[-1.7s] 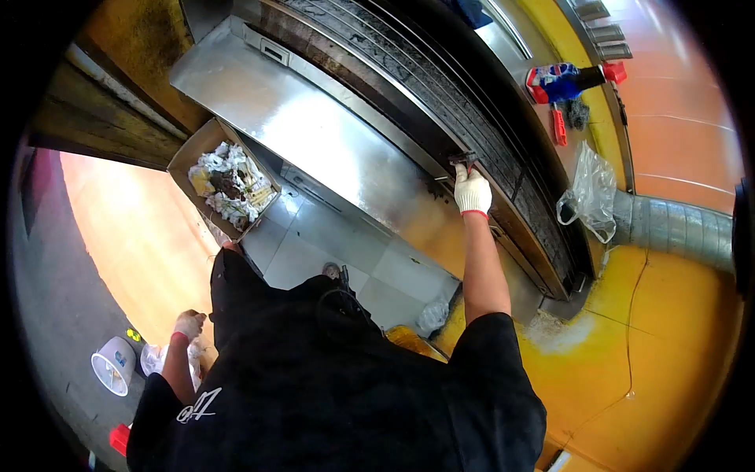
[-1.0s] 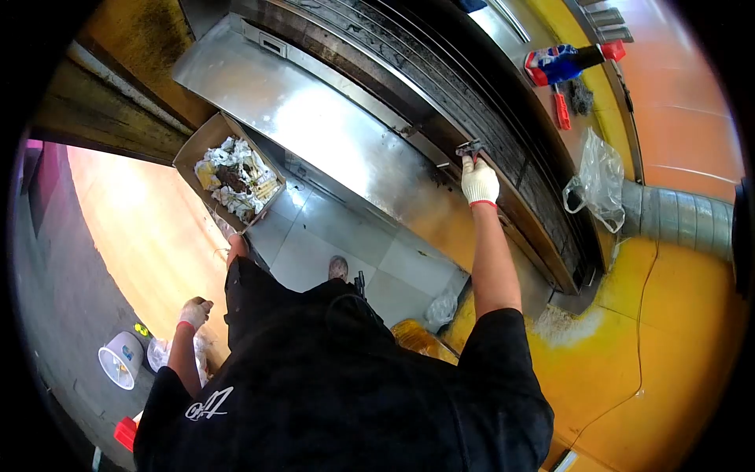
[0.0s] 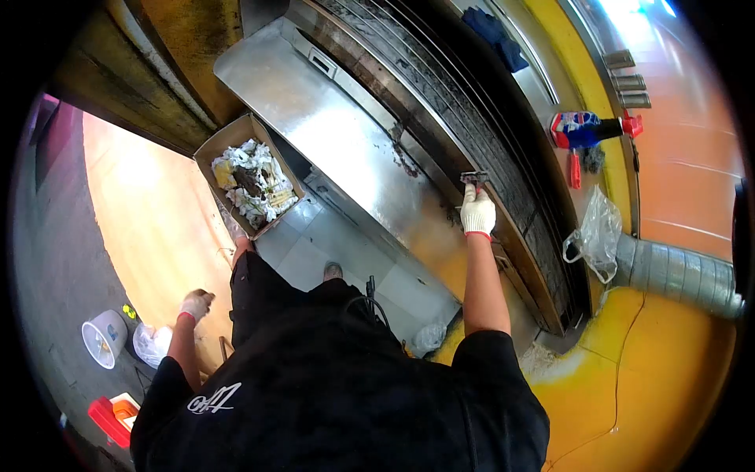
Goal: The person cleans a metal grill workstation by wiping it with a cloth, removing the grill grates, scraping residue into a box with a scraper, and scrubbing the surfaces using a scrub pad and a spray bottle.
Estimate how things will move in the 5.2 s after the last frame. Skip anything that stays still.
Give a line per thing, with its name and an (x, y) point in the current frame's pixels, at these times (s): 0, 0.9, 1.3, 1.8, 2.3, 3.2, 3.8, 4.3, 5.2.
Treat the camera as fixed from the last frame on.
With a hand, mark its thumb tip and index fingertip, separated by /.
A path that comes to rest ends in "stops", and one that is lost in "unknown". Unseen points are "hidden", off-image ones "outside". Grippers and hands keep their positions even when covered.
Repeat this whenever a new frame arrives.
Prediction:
red-headed scraper with grey handle: (475, 188) (299, 14) (313, 118) (469, 226) (488, 253) (469, 302) (507, 302) (485, 272) (477, 251)
left hand: (212, 294)/(210, 299) (148, 264)/(151, 268) (161, 233)/(161, 238) (214, 256)/(210, 261) (255, 253)/(250, 255) (260, 282)/(255, 284) (335, 316)/(330, 318) (364, 347)/(354, 347) (329, 350)/(324, 354)
right hand: (469, 181)/(472, 193) (289, 14)/(306, 28) (312, 131)/(328, 127) (465, 230)/(466, 226) (483, 256)/(484, 249) (464, 306)/(461, 307) (508, 304)/(505, 309) (489, 281)/(487, 275) (484, 265)/(484, 252)

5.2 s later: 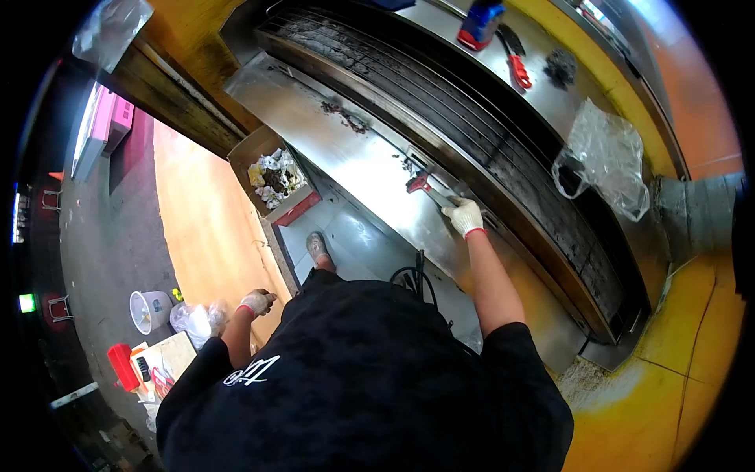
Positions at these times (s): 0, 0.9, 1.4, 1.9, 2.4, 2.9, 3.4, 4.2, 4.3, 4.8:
red-headed scraper with grey handle: (434, 195) (335, 115) (303, 94) (253, 103) (248, 77) (253, 61) (244, 78) (248, 82) (238, 96) (217, 104)
left hand: (277, 294)/(274, 300) (220, 267)/(222, 273) (208, 256)/(212, 263) (192, 256)/(194, 261) (178, 239)/(180, 244) (186, 241)/(189, 246) (185, 247)/(188, 251) (183, 249)/(185, 253) (181, 244)/(183, 248) (185, 222)/(185, 226)
right hand: (443, 209)/(449, 199) (336, 117)/(345, 112) (303, 92)/(310, 89) (249, 96)/(255, 92) (238, 73)/(244, 70) (241, 57)/(246, 56) (229, 78)/(232, 77) (230, 92)/(236, 85) (222, 108)/(229, 104) (201, 107)/(213, 100)

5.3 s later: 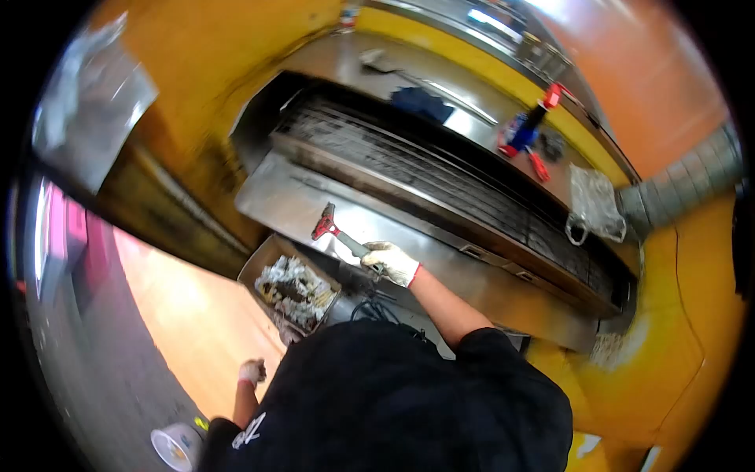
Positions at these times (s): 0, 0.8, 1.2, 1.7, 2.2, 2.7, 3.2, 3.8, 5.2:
red-headed scraper with grey handle: (346, 240) (554, 166) (558, 173) stops
blue spray bottle with red trigger: (528, 124) (528, 124) (528, 124) (528, 124) (528, 124) (527, 124) (500, 177) (412, 355) (543, 363)
steel wool scrub pad: (551, 146) (551, 146) (551, 146) (551, 146) (551, 146) (551, 146) (551, 146) (590, 126) (519, 443)
left hand: (262, 356)/(262, 365) (286, 366)/(284, 369) (299, 382)/(296, 388) (310, 346)/(308, 346) (440, 245)/(429, 241) (560, 128)/(546, 102) (538, 169)/(528, 141) (432, 334)/(411, 321) (581, 372)/(580, 359)
right hand: (365, 258)/(357, 247) (568, 178)/(571, 183) (533, 260)/(539, 258) (480, 376)/(480, 381) (495, 323)/(491, 320) (500, 350)/(498, 354) (588, 199)/(588, 189) (587, 129)/(588, 134) (526, 443)/(523, 438)

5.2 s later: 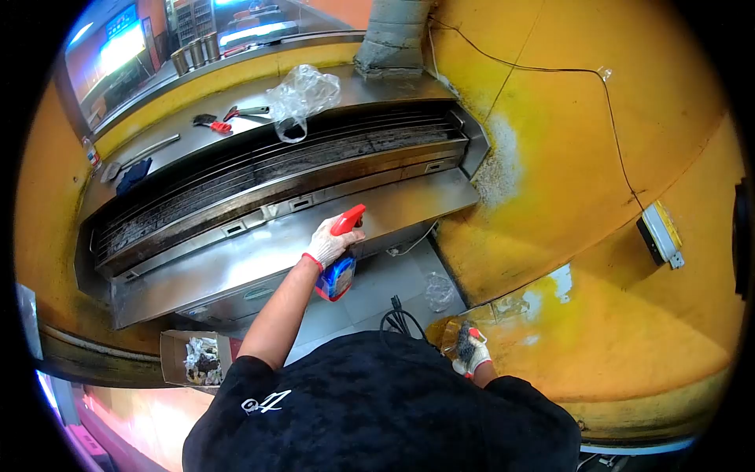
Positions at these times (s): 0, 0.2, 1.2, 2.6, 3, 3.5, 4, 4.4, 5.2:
blue spray bottle with red trigger: (340, 260) (376, 234) (388, 234) (389, 218) (352, 249) (346, 271) (355, 255) (339, 276) (367, 243)
steel wool scrub pad: (465, 340) (477, 334) (485, 300) (461, 154) (426, 157) (456, 153) (417, 160) (363, 171) (399, 159)
left hand: (363, 235)/(359, 223) (407, 203)/(399, 201) (415, 205)/(397, 181) (405, 188)/(385, 172) (362, 216)/(340, 202) (352, 239)/(327, 230) (365, 226)/(344, 214) (348, 246)/(323, 235) (380, 212)/(360, 200)
right hand: (469, 336)/(464, 332) (483, 325)/(478, 322) (485, 289)/(480, 292) (460, 148)/(470, 153) (424, 156)/(432, 158) (450, 152)/(457, 152) (415, 160)/(426, 157) (365, 172)/(374, 170) (404, 156)/(415, 159)

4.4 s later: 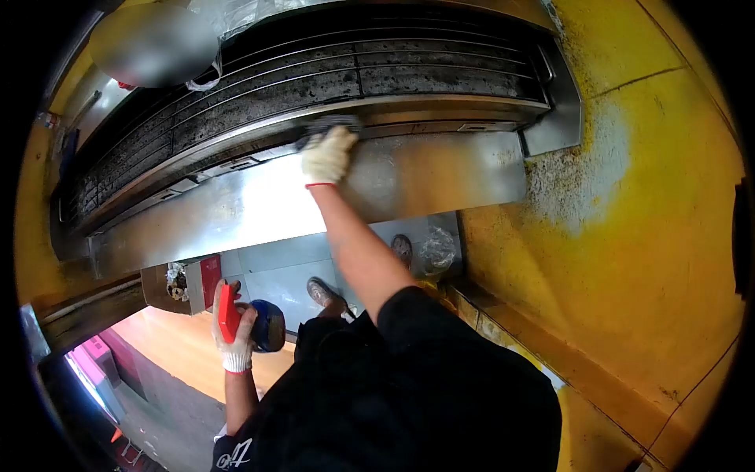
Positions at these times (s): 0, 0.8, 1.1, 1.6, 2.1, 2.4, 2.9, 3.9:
blue spray bottle with red trigger: (254, 322) (297, 299) (273, 316) (257, 323) (331, 299) (347, 295) (335, 303) (301, 305)
steel wool scrub pad: (330, 127) (404, 115) (502, 108) (336, 162) (467, 91) (462, 96) (459, 96) (442, 96)
left hand: (252, 311)/(224, 281) (295, 286)/(268, 249) (269, 305)/(243, 272) (259, 308)/(219, 278) (329, 270)/(278, 243) (344, 266)/(294, 239) (335, 271)/(283, 243) (284, 280)/(239, 270)
right hand: (332, 133)/(352, 128) (413, 115)/(438, 118) (470, 121)/(475, 123) (334, 161)/(336, 136) (471, 124)/(470, 79) (483, 128)/(461, 79) (480, 126)/(459, 83) (454, 122)/(439, 88)

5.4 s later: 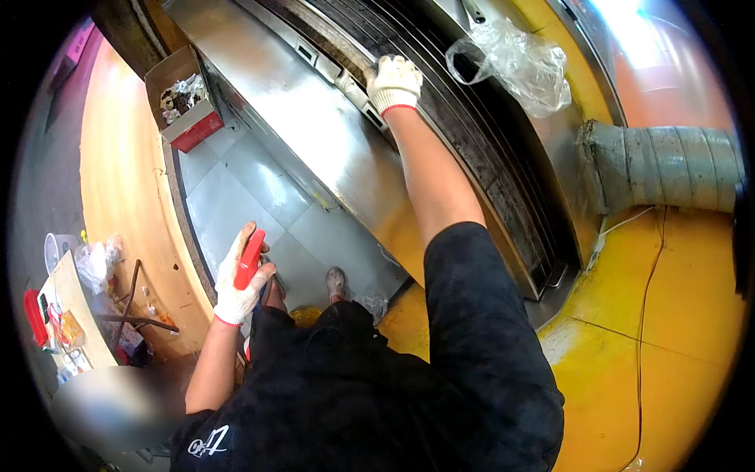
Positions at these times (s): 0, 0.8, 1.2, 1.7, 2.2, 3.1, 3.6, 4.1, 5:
blue spray bottle with red trigger: (251, 267) (275, 258) (250, 278) (294, 284) (253, 291) (261, 279) (236, 286) (284, 262) (263, 156)
steel wool scrub pad: (389, 65) (425, 109) (398, 75) (463, 161) (372, 64) (404, 93) (421, 106) (482, 191) (432, 117)
left hand: (276, 268)/(253, 226) (292, 265)/(277, 223) (267, 279)/(246, 242) (315, 286)/(291, 245) (266, 290)/(244, 259) (275, 282)/(256, 246) (250, 288)/(231, 253) (305, 240)/(280, 191) (282, 125)/(263, 94)
right hand: (369, 72)/(384, 68) (413, 117)/(424, 107) (386, 87)/(399, 66) (451, 173)/(462, 160) (366, 64)/(373, 60) (395, 102)/(410, 90) (406, 115)/(426, 92) (472, 197)/(486, 187) (418, 124)/(430, 118)

